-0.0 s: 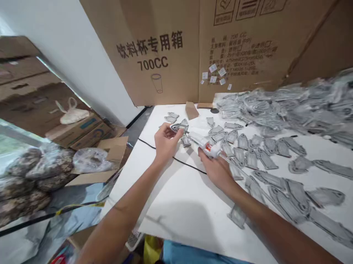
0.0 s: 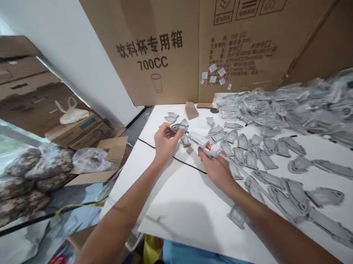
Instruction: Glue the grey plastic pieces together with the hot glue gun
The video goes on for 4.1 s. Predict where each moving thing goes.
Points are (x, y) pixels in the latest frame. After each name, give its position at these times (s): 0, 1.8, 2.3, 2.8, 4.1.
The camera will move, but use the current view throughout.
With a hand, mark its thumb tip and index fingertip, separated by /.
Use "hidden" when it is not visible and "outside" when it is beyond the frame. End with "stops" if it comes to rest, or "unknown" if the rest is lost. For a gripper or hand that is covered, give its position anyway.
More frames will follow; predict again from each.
white hot glue gun: (206, 145) hidden hidden (220, 137) (205, 145)
grey pointed plastic piece: (179, 127) (174, 140) (174, 140) hidden hidden
grey pointed plastic piece: hidden (201, 154) (195, 154) (191, 135) (187, 130)
left hand: (185, 129)/(176, 132) (198, 152)/(211, 149) (195, 157)/(203, 154) (194, 137)/(189, 136) (190, 134)/(187, 134)

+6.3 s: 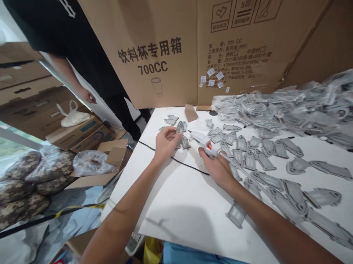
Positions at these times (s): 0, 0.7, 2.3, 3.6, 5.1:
white hot glue gun: (207, 143) (204, 146) (202, 148) (209, 144) (228, 140)
grey pointed plastic piece: (180, 129) (174, 131) (178, 132) (157, 132) (164, 137)
left hand: (183, 134)/(179, 131) (183, 131)/(176, 133) (185, 133)/(176, 135) (159, 135)/(153, 129) (214, 193)/(209, 195)
right hand: (201, 148)/(201, 155) (198, 150)/(201, 157) (199, 151)/(205, 160) (201, 146)/(201, 158) (217, 139)/(212, 149)

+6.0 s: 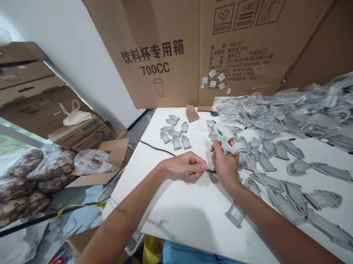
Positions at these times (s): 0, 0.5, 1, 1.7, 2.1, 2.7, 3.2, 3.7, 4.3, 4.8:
white hot glue gun: hidden hidden hidden (227, 140) (229, 139) (232, 138) stops
grey pointed plastic piece: (165, 137) (165, 137) (165, 138) (172, 131) (205, 145) (206, 144) (208, 142) (212, 141) (212, 141) (210, 145)
left hand: (210, 171)/(197, 176) (168, 129)/(161, 135) (165, 137)/(161, 137) (173, 130)/(169, 128) (204, 147)/(198, 142) (214, 158)/(208, 156) (212, 153)/(209, 154) (208, 150)/(207, 145) (210, 150)/(202, 157) (140, 117)/(144, 125)

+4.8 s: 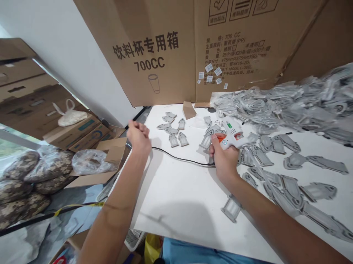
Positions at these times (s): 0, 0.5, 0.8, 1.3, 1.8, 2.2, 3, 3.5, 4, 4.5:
white hot glue gun: (232, 133) (228, 135) (228, 136) (227, 136) (227, 136) (228, 136) (218, 140) (218, 138) (215, 145) (219, 135)
grey pointed plastic piece: (206, 142) (202, 143) (201, 142) (202, 143) (202, 143) (202, 143) (155, 122) (156, 132) (157, 138) (162, 134)
right hand: (212, 134)/(215, 138) (208, 135)/(210, 138) (207, 135)/(210, 138) (207, 136)/(210, 139) (207, 136)/(210, 138) (207, 135)/(211, 139) (200, 138)/(198, 147) (204, 136)/(200, 145) (202, 140)/(194, 150) (208, 134)/(203, 139)

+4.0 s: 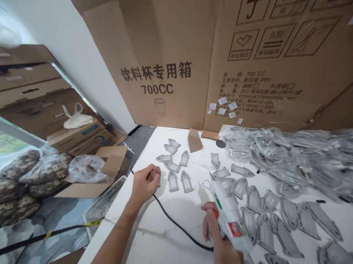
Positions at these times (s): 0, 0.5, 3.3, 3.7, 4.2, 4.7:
white hot glue gun: (228, 217) (239, 219) (216, 224) (209, 225) (213, 220) (214, 220)
grey pointed plastic piece: (157, 178) (163, 183) (177, 182) (184, 189) (185, 192) (184, 194)
left hand: (156, 174)/(158, 175) (170, 186)/(170, 186) (181, 192)/(177, 184) (187, 199)/(183, 192) (188, 202)/(183, 196) (189, 205)/(182, 198)
right hand: (212, 208)/(199, 210) (225, 223)/(214, 209) (203, 229)/(202, 226) (198, 225)/(202, 231) (203, 218)/(209, 230) (203, 218)/(212, 234)

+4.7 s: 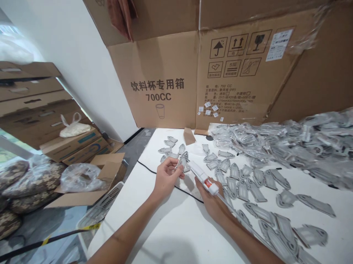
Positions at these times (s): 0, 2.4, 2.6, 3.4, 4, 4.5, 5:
grey pointed plastic piece: (183, 161) (173, 157) (174, 158) stops
left hand: (186, 164)/(181, 166) (179, 159)/(175, 157) (179, 159)/(175, 156) (181, 162)/(174, 162) stops

